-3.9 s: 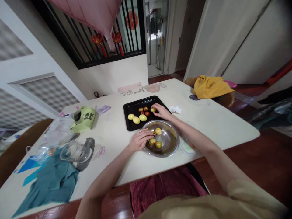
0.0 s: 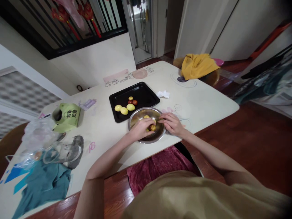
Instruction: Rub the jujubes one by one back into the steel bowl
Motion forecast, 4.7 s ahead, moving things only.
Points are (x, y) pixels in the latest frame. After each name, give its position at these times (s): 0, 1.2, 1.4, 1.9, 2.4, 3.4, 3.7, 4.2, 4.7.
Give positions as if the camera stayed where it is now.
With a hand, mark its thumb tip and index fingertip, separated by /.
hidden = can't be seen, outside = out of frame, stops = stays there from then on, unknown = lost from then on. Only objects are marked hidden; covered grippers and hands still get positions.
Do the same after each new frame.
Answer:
dark red jujube: (130, 102) (130, 102) (130, 102) (128, 104) (127, 100) (148, 125) stops
left hand: (154, 131)/(156, 127) (128, 102)/(133, 101) (127, 104)/(133, 102) (126, 106)/(131, 105) (130, 103)/(130, 100) (146, 127)/(149, 125) (149, 122)/(151, 121) (135, 130)/(143, 126) (139, 134)/(146, 128)
right hand: (164, 124)/(157, 123) (164, 124)/(158, 124) (164, 124)/(158, 123) (164, 124)/(158, 124) (164, 123)/(158, 124) (164, 124)/(158, 125) (164, 123)/(159, 124) (145, 102)/(142, 103) (136, 105)/(132, 104)

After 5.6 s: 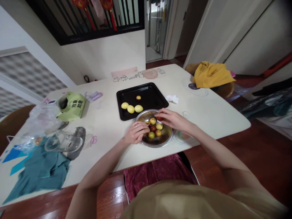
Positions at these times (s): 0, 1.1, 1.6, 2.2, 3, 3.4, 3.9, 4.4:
small yellow-brown jujube: (138, 97) (138, 97) (138, 97) (138, 99) (153, 124) (149, 128) (145, 127) (146, 118)
left hand: (143, 135)/(151, 132) (141, 134)/(150, 131) (129, 112)/(131, 109) (138, 100)/(141, 98) (154, 128)/(158, 122) (149, 131)/(154, 125) (146, 132)/(150, 125) (146, 121)/(149, 116)
right hand: (160, 120)/(154, 118) (167, 125)/(162, 125) (170, 129)/(164, 128) (173, 130)/(167, 129) (172, 130)/(165, 130) stops

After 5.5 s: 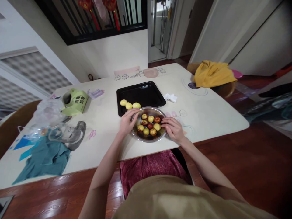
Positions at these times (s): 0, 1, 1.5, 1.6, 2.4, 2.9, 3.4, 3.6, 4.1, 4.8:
large yellow oval fruit: (136, 106) (137, 106) (138, 102) (140, 101) (150, 121) stops
left hand: (138, 114)/(141, 112) (136, 125)/(144, 126) (135, 125)/(144, 127) (135, 125)/(144, 127) (134, 124)/(143, 126) (130, 120)/(139, 118) (130, 108)/(133, 99) (130, 111)/(134, 100) (129, 111)/(133, 104) (130, 110)/(131, 105)
right hand: (166, 126)/(160, 128) (135, 104)/(134, 102) (135, 107)/(136, 103) (137, 105)/(137, 100) (149, 126)/(144, 117) (161, 128)/(156, 119) (160, 130)/(154, 121) stops

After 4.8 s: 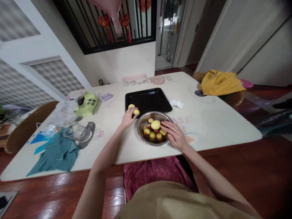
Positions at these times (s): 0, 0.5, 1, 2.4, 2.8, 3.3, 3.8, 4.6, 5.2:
large yellow oval fruit: (136, 112) (136, 110) (153, 128) (159, 129) stops
large yellow oval fruit: (131, 106) (131, 106) (131, 106) (131, 106) (131, 106) (132, 109) (134, 111) (147, 129) (149, 129)
left hand: (137, 114)/(138, 109) (140, 112)/(137, 107) (156, 133)/(156, 125) (154, 126)/(158, 118) (140, 113)/(143, 109) (134, 111)/(134, 106) (135, 113)/(134, 109) (151, 136)/(149, 127) (152, 138)/(151, 127)
right hand: (167, 134)/(160, 127) (167, 134)/(160, 127) (167, 134)/(161, 125) (166, 137)/(159, 134) (168, 136)/(161, 130) stops

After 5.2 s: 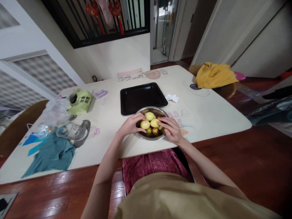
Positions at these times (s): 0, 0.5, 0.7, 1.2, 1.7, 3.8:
large yellow oval fruit: (155, 123) (156, 122) (156, 122) (156, 123) (156, 123) (157, 116)
large yellow oval fruit: (145, 124) (146, 123) (146, 123) (146, 124) (147, 125) (147, 118)
steel bowl: (151, 123) (151, 123) (151, 123) (151, 123) (151, 123) (151, 116)
right hand: (164, 129)/(157, 123) (165, 129)/(157, 123) (165, 129)/(157, 123) (165, 129)/(157, 123) (165, 129)/(157, 122) (164, 118)/(163, 118)

